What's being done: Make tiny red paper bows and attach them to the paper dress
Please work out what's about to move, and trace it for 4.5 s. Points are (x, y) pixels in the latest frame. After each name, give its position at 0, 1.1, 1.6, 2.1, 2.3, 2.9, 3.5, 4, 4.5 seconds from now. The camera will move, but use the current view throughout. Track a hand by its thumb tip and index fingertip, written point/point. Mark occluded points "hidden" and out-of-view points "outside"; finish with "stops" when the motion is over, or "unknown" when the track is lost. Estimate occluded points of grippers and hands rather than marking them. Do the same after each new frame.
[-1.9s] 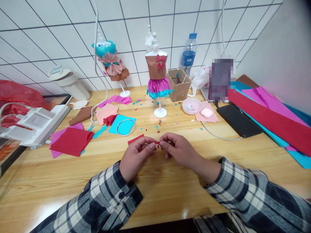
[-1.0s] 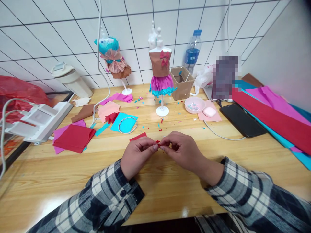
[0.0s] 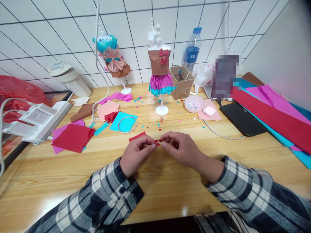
left hand: (159, 146)/(155, 149) (161, 147)/(157, 148) (162, 148)/(157, 150) (161, 147)/(158, 147) (161, 147)/(158, 148) (162, 150)/(160, 140) (161, 148)/(160, 146) (160, 144)/(159, 144) (160, 146)/(159, 148)

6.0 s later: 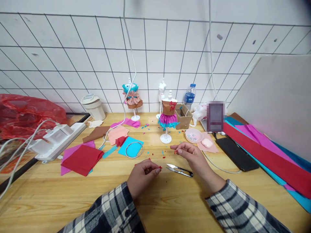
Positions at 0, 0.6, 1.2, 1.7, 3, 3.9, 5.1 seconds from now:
tiny red paper bow: (160, 168) (161, 167) (162, 169) (159, 165) (167, 180) hidden (167, 180)
thin red paper strip: (176, 151) (166, 167) (169, 174) hidden (165, 172) (164, 174) (164, 171)
left hand: (161, 169)/(160, 172) (161, 169)/(161, 171) (162, 172)/(162, 173) (160, 167)/(159, 170) (166, 180)/(168, 182) stops
right hand: (176, 150)/(176, 152) (172, 161)/(167, 163) (172, 165)/(169, 161) (171, 173)/(169, 177) (165, 171)/(165, 172) (163, 173)/(163, 175) (166, 170)/(163, 170)

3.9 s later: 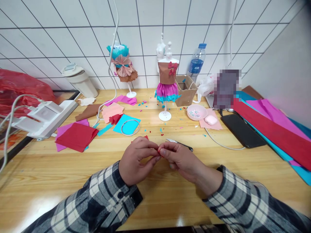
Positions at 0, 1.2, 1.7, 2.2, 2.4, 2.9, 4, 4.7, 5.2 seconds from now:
tiny red paper bow: hidden (163, 156) (162, 156) (163, 157) (163, 158) (163, 157) (158, 146) stops
thin red paper strip: (159, 151) (160, 148) (160, 149) (161, 149) (163, 146) (161, 150) (162, 146) hidden hidden
left hand: (159, 156)/(162, 157) (160, 157)/(162, 158) (160, 156)/(161, 158) (159, 157)/(162, 158) (160, 157)/(161, 159) (161, 158)/(161, 159) (157, 147)/(156, 149) stops
right hand: (158, 150)/(158, 152) (161, 147)/(158, 146) (163, 148)/(162, 150) (164, 145)/(166, 148) (166, 143)/(166, 145) (164, 148)/(164, 149) (164, 146)/(164, 143) (159, 152)/(164, 145) (160, 151)/(167, 145)

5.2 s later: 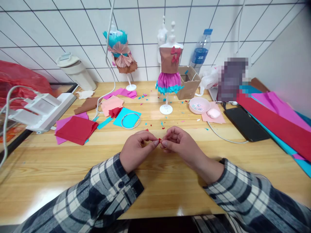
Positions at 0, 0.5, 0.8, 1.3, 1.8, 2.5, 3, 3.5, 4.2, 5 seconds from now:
right hand: (161, 143)/(168, 138) (159, 144)/(167, 139) (159, 144)/(167, 140) (159, 143)/(168, 140) (160, 142)/(169, 140) (161, 143)/(162, 138) (159, 144)/(161, 144) (159, 146)/(158, 144) (166, 139)/(160, 137) (165, 142)/(165, 141)

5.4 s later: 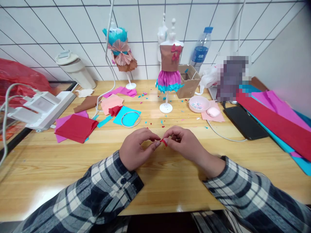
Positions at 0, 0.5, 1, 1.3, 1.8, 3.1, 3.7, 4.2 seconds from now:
left hand: (160, 143)/(160, 142) (158, 141)/(158, 144) (157, 143)/(156, 146) (156, 142)/(155, 146) (157, 139)/(156, 143) (159, 139)/(159, 143) (160, 141)/(160, 146) (160, 145)/(160, 147)
right hand: (164, 140)/(164, 141) (167, 133)/(165, 140) (161, 141)/(161, 145) (160, 143)/(161, 147) (163, 142)/(163, 142) (160, 140)/(162, 144) (160, 142)/(160, 139) (159, 144)/(160, 142)

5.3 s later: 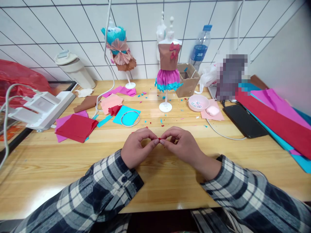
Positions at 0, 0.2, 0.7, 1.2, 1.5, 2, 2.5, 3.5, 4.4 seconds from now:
tiny red paper bow: (159, 139) (159, 138) (158, 136) (160, 141) (159, 138) (161, 137) (160, 136) (160, 133) (161, 133)
left hand: (160, 140)/(158, 143) (159, 140)/(158, 143) (157, 137)/(158, 140) (160, 141)/(158, 144) (158, 139)/(157, 143) (159, 137)/(160, 135) (160, 136)/(157, 139) (160, 133)/(158, 136) (161, 133)/(158, 134)
right hand: (161, 140)/(162, 140) (161, 142)/(162, 142) (174, 129)/(165, 120) (160, 140)/(160, 140) (162, 137)/(160, 135) (163, 136)/(162, 138) (161, 136)/(162, 138) (163, 132)/(164, 135) (162, 131)/(163, 134)

